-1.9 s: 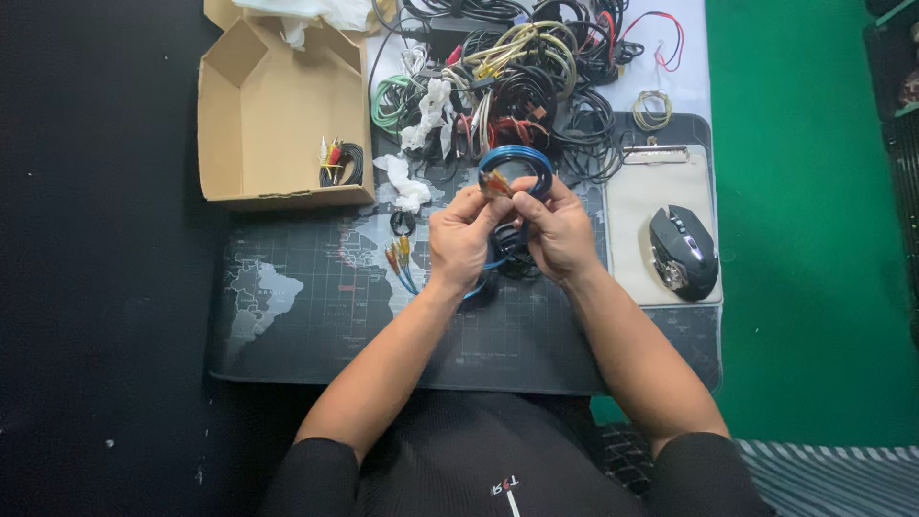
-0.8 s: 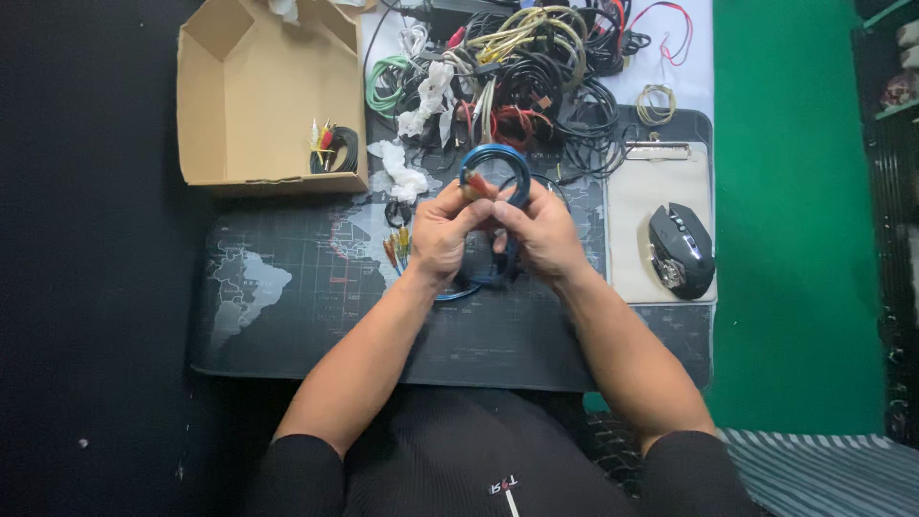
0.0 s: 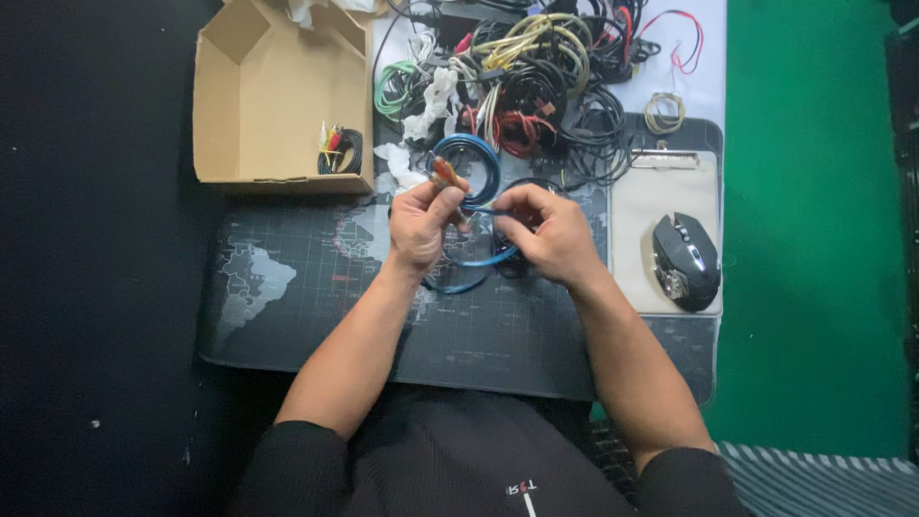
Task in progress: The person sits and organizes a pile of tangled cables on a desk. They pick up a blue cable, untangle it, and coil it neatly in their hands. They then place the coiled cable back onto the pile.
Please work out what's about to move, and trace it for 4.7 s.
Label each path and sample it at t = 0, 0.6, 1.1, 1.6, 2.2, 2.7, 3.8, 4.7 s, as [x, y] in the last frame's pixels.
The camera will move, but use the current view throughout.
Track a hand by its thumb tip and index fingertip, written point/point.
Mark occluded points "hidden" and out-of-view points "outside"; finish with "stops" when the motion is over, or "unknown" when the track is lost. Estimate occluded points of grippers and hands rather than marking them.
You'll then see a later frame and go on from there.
blue RCA cable: [465, 175] [497, 188] [512, 184] [521, 192] [515, 198] [516, 197] [522, 197] [514, 195]
left hand: [454, 194]/[464, 187] [489, 213]/[494, 203] [499, 209]/[506, 200] [505, 215]/[514, 210] [516, 230]/[520, 222] [516, 232]/[521, 219] [517, 226]/[522, 219] [514, 221]/[519, 211]
right hand: [500, 225]/[500, 211] [538, 203]/[542, 196] [541, 204]/[558, 188] [550, 203]/[576, 190] [551, 205]/[560, 195] [534, 216]/[547, 188] [538, 217]/[548, 184] [529, 214]/[536, 184]

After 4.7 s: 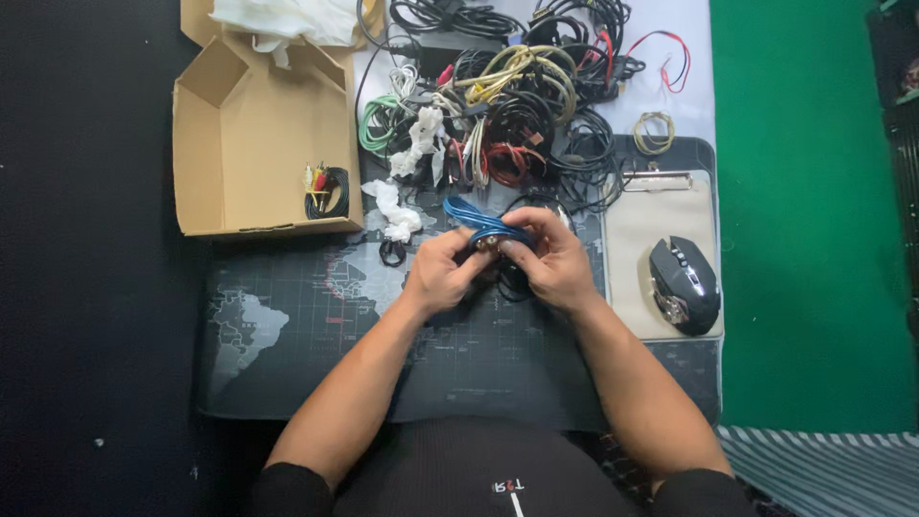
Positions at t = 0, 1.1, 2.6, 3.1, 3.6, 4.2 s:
blue RCA cable: [488, 228] [509, 242] [538, 230] [533, 238] [525, 239] [521, 239]
left hand: [491, 254]/[495, 243] [474, 236]/[465, 204] [495, 247]/[504, 227] [506, 257]/[507, 247] [506, 255]/[509, 246] [509, 248]/[506, 253]
right hand: [504, 247]/[508, 217] [512, 253]/[529, 219] [542, 217]/[570, 193] [531, 227]/[561, 201] [521, 233]/[552, 207] [514, 237]/[541, 205]

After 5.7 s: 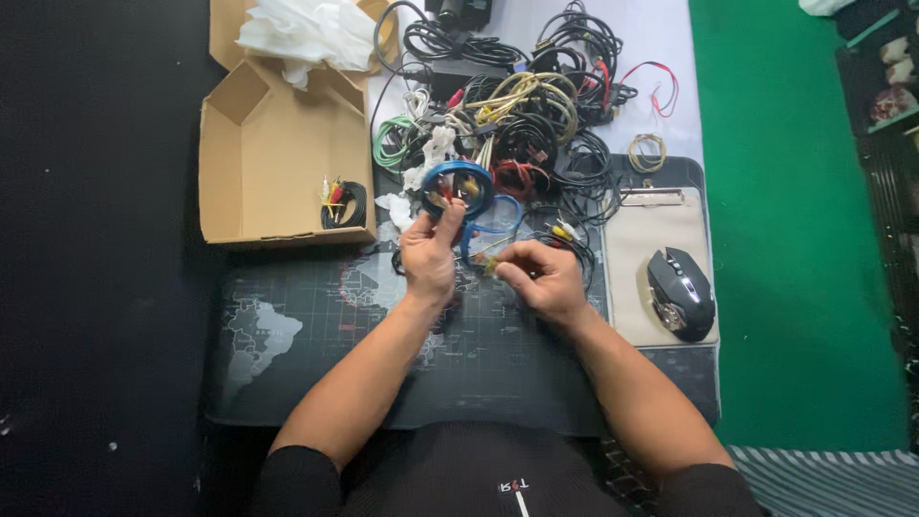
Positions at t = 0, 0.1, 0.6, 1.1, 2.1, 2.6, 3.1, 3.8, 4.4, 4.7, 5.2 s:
blue RCA cable: [458, 192] [470, 201] [460, 198] [491, 209] [502, 211] [504, 215] [505, 220] [467, 193] [501, 211] [497, 210] [507, 215]
left hand: [453, 209]/[458, 202] [465, 217]/[468, 208] [449, 212]/[457, 206] [477, 223]/[487, 220] [492, 225]/[500, 224] [496, 226]/[499, 207] [493, 227]/[503, 221] [458, 206]/[468, 197] [489, 220]/[502, 216] [485, 222]/[496, 217] [498, 227]/[506, 224]
right hand: [501, 269]/[501, 259] [492, 274]/[491, 251] [588, 224]/[586, 229] [553, 237]/[553, 216] [520, 244]/[513, 233] [515, 240]/[517, 225] [510, 244]/[522, 230] [517, 243]/[510, 246] [541, 229]/[547, 223] [536, 232]/[541, 220] [545, 229]/[553, 210]

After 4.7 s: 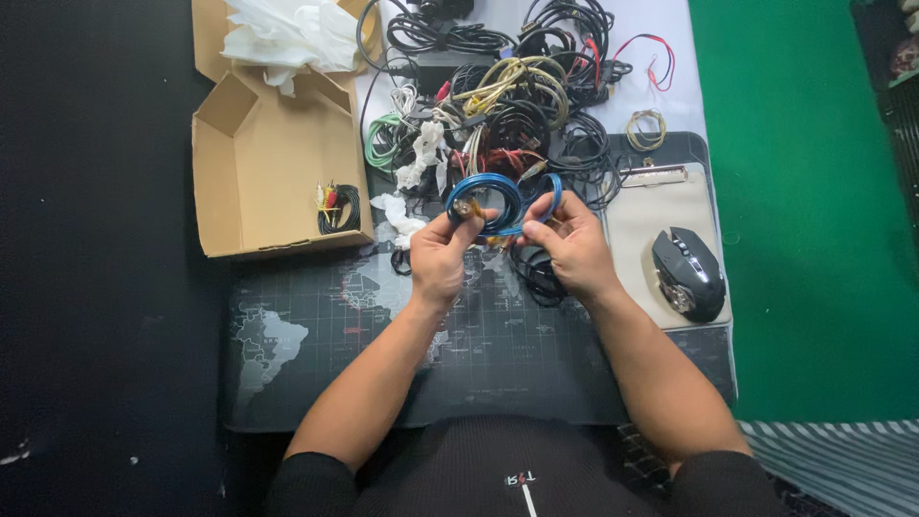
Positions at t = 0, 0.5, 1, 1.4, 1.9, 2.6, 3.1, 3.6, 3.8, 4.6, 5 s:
blue RCA cable: [487, 205] [498, 209] [498, 209] [514, 227] [519, 227] [520, 238] [519, 242] [517, 240] [518, 243] [542, 266] [545, 250]
left hand: [475, 218]/[486, 212] [489, 222]/[497, 218] [489, 223]/[497, 220] [503, 241]/[508, 240] [509, 242]/[513, 241] [510, 252]/[514, 241] [505, 250]/[512, 240] [508, 251]/[511, 237] [508, 250]/[511, 240] [507, 253]/[526, 238] [511, 256]/[517, 229]
right hand: [528, 224]/[533, 212] [538, 220]/[544, 200] [578, 196]/[591, 181] [568, 204]/[561, 175] [561, 208]/[564, 193] [553, 220]/[543, 211] [525, 248]/[546, 217] [517, 247]/[519, 216] [521, 241]/[519, 219] [549, 261]/[539, 241] [552, 242]/[545, 220]

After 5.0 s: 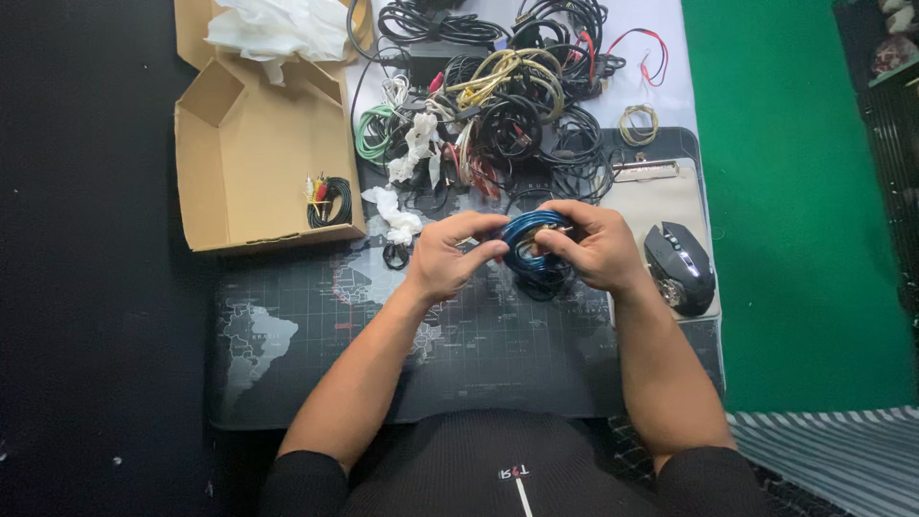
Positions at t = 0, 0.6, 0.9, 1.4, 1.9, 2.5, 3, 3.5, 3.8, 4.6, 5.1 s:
blue RCA cable: [536, 244] [529, 226] [523, 219] [495, 208] [453, 185] [456, 186] [463, 184] [491, 197] [502, 203] [532, 197] [522, 201]
thin yellowish twist tie: hidden hidden hidden hidden [457, 244] [490, 223] [497, 217] [509, 232] [505, 234] [517, 244] [516, 251]
left hand: [502, 250]/[508, 223] [500, 233]/[498, 208] [502, 234]/[496, 203] [475, 220]/[479, 197] [435, 198]/[431, 172] [443, 202]/[431, 175] [448, 202]/[436, 178] [476, 221]/[471, 195] [490, 230]/[484, 202] [497, 239]/[507, 202] [481, 231]/[496, 205]
right hand: [543, 236]/[535, 214] [540, 218]/[537, 197] [535, 210]/[533, 191] [518, 213]/[518, 184] [477, 246]/[477, 231] [495, 230]/[498, 224] [501, 231]/[500, 206] [509, 222]/[502, 208] [510, 215]/[500, 203] [516, 217]/[522, 199] [506, 230]/[507, 210]

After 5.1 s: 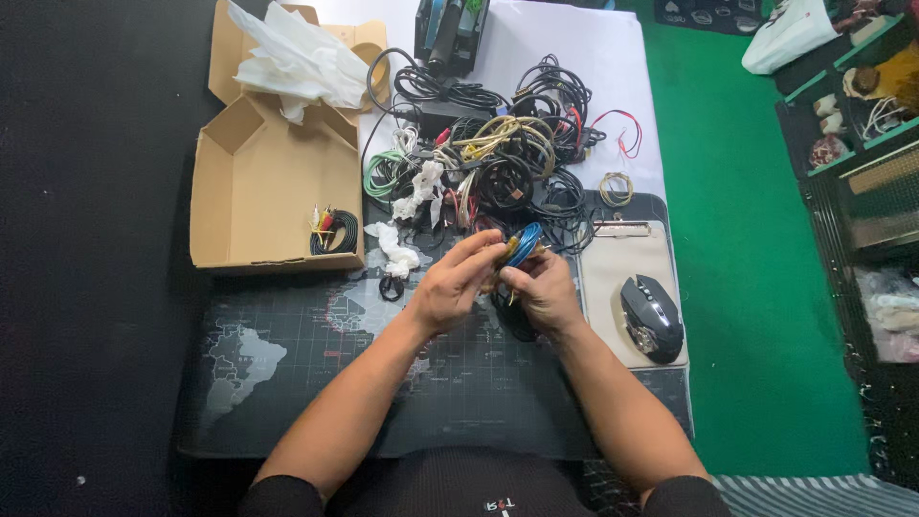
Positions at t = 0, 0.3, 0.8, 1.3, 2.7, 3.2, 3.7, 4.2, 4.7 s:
blue RCA cable: [521, 246] [517, 248] [497, 248] [483, 252] [495, 298] [495, 294] [487, 304] [496, 300] [488, 299]
thin yellowish twist tie: [513, 292] [512, 291] hidden hidden [499, 271] [501, 278] stops
left hand: [485, 270]/[501, 247] [482, 267]/[486, 253] [494, 302]/[514, 291] [485, 303]/[500, 289] [495, 275]/[496, 258] [493, 281]/[501, 266] [490, 287]/[492, 276] [495, 291]/[499, 272] [487, 277]/[483, 268]
right hand: [504, 272]/[506, 254] [505, 271]/[506, 255] [511, 285]/[501, 271] [504, 300]/[499, 286] [505, 278]/[500, 282] [508, 275]/[502, 280] [500, 286]/[502, 278] [510, 275]/[499, 282] [504, 280]/[499, 282]

